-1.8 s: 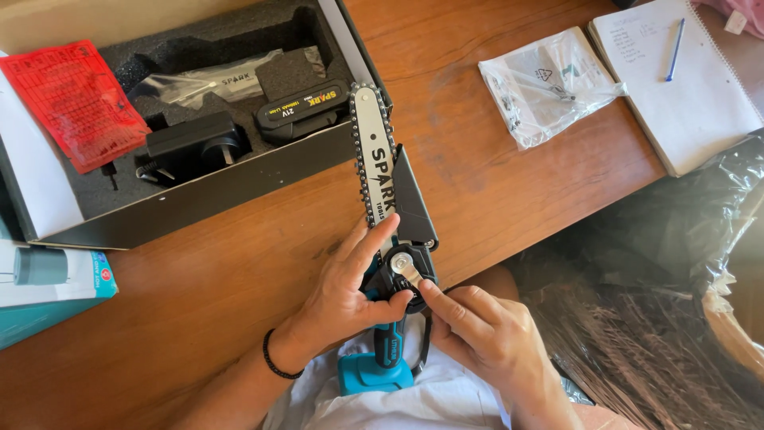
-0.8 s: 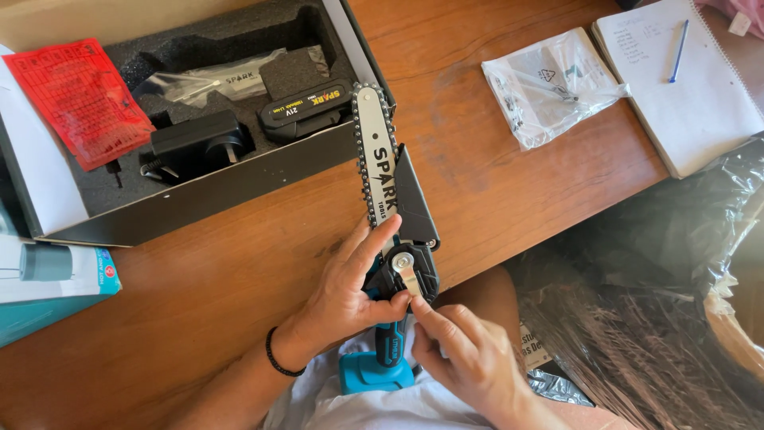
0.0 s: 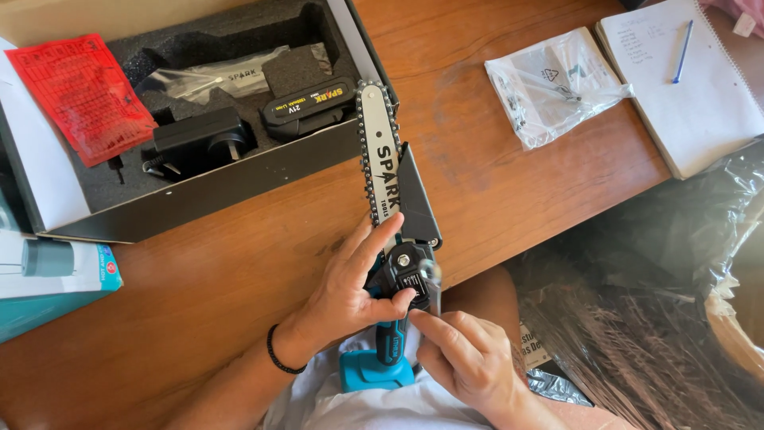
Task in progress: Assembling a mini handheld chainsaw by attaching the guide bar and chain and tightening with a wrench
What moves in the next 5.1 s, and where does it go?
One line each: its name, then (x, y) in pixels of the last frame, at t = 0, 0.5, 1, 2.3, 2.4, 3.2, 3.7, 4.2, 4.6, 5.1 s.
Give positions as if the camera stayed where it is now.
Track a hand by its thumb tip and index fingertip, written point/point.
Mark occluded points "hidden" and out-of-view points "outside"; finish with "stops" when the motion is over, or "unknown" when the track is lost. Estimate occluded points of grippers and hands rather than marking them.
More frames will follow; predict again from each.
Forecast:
silver ring wrench: (436, 307) (452, 339) (463, 249) (445, 229) (451, 235) (460, 257) (463, 254) (491, 230) (481, 210) (468, 212)
left hand: (414, 290)/(395, 217) (412, 291)/(389, 210) (409, 289)/(390, 207) (408, 290)/(387, 212) (406, 289)/(388, 210) (409, 289)/(387, 211) (407, 289)/(387, 211) (409, 290)/(392, 216) (409, 295)/(394, 219) (412, 294)/(381, 208)
right hand: (426, 333)/(417, 314) (433, 345)/(433, 329) (477, 241)/(477, 237) (455, 216)/(451, 214) (461, 224)/(457, 222) (479, 254)/(471, 251) (480, 246)/(478, 242) (515, 225)/(516, 229) (495, 210)/(505, 209) (496, 212)/(495, 210)

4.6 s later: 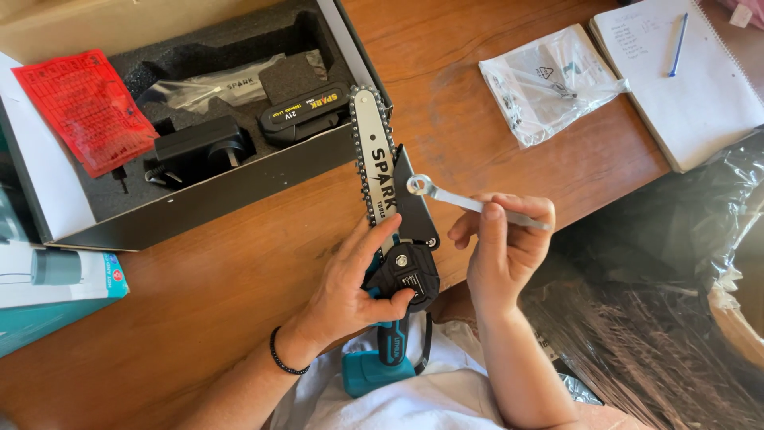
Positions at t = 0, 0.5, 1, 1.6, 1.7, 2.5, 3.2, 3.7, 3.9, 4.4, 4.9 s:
silver ring wrench: (480, 207) (468, 210) (473, 207) (473, 242) (463, 238) (444, 224) (450, 223) (444, 224) (440, 220) (429, 212) (430, 213)
left hand: (411, 293)/(395, 218) (414, 292)/(381, 208) (413, 292)/(379, 208) (411, 289)/(392, 212) (413, 292)/(394, 210) (412, 293)/(392, 212) (411, 296)/(378, 217) (413, 295)/(381, 220) stops
right hand: (494, 206)/(504, 205) (496, 208)/(494, 207) (504, 208)/(504, 204) (491, 230)/(491, 221) (478, 225)/(475, 215) (451, 209)/(442, 198) (459, 206)/(451, 198) (447, 208)/(439, 200) (439, 208)/(432, 199) (423, 201)/(418, 191) (420, 204)/(421, 195)

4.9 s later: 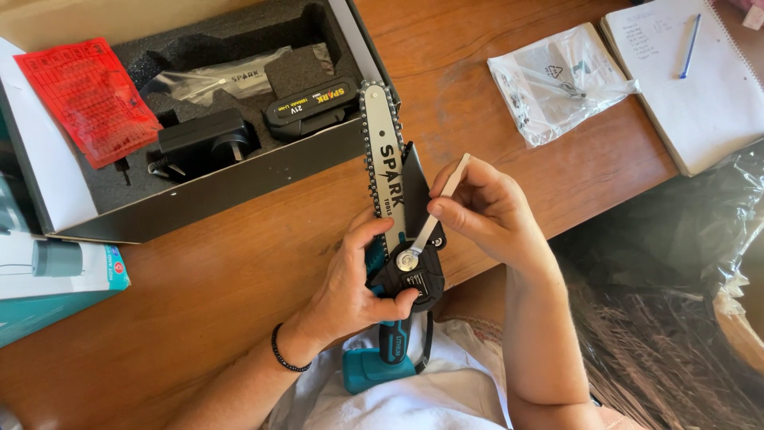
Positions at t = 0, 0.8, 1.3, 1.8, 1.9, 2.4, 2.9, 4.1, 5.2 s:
silver ring wrench: (436, 211) (459, 238) (463, 261) (457, 279) (455, 282) (438, 297) (428, 303) (442, 300) (450, 297)
right hand: (426, 202)/(428, 193) (464, 223)/(475, 222) (478, 253)/(488, 256) (475, 279)/(484, 288) (472, 284)/(483, 294) (445, 314)/(460, 314) (426, 325)/(442, 318) (455, 322)/(447, 315) (465, 320)/(451, 309)

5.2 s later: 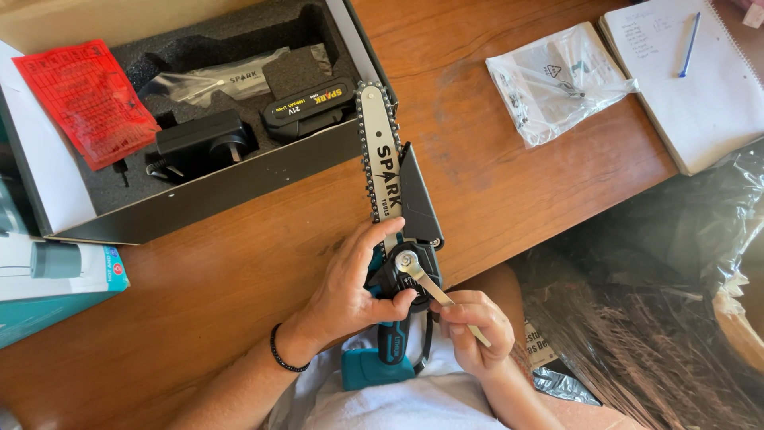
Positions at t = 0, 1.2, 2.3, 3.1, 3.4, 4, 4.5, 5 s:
silver ring wrench: (445, 300) (440, 306) (428, 306) (432, 300) stops
left hand: (412, 289)/(397, 223) (413, 290)/(397, 222) (411, 292)/(399, 223) (413, 291)/(398, 223) (415, 291)/(398, 223) (416, 291)/(399, 223) (411, 303)/(352, 204) (420, 302)/(416, 228)
right hand: (461, 322)/(446, 312) (450, 327)/(442, 317) (424, 332)/(423, 311) (440, 321)/(434, 301) (433, 319)/(432, 289) (428, 329)/(428, 295) stops

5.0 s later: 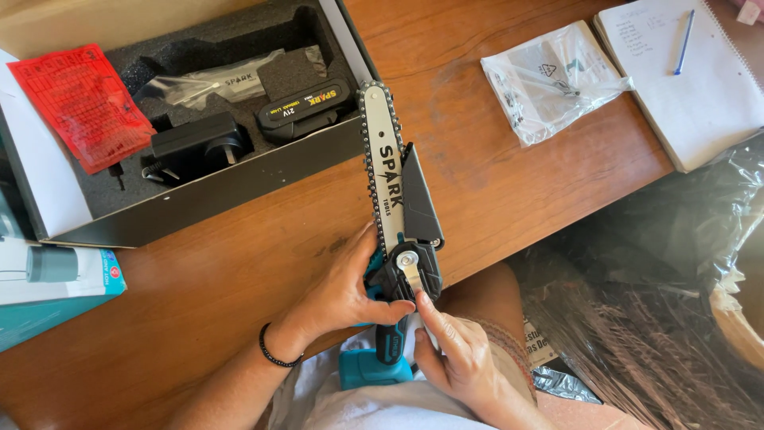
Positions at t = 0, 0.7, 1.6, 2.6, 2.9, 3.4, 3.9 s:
silver ring wrench: (423, 300) (418, 307) (410, 300) (375, 310) (365, 302) (362, 291) (351, 268)
left hand: (415, 303)/(411, 229) (414, 316)/(409, 234) (399, 293)/(404, 246) (391, 270)/(401, 237) (386, 277)/(396, 242) (339, 362)/(348, 322) (345, 386)/(353, 339)
right hand: (424, 328)/(425, 295) (417, 335)/(406, 326) (387, 363)/(373, 324) (306, 339)/(300, 284) (300, 327)/(295, 260) (297, 321)/(276, 244) (284, 266)/(267, 194)

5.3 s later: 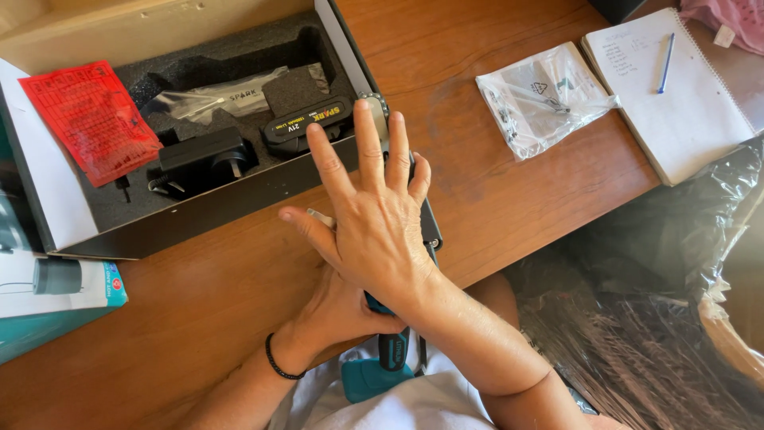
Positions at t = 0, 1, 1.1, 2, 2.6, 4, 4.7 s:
silver ring wrench: (356, 239) hidden hidden (393, 219) (411, 210) (430, 198) (432, 200)
left hand: (405, 316)/(388, 234) (415, 312)/(406, 254) (415, 313)/(404, 251) (417, 312)/(399, 243) (420, 310)/(403, 237) (424, 309)/(411, 261) (422, 309)/(412, 259)
right hand: (282, 213)/(314, 130) (334, 200)/(265, 181) (334, 193)/(268, 173) (387, 165)/(336, 124) (405, 154)/(390, 114) (419, 169)/(414, 129) (425, 171)/(452, 113)

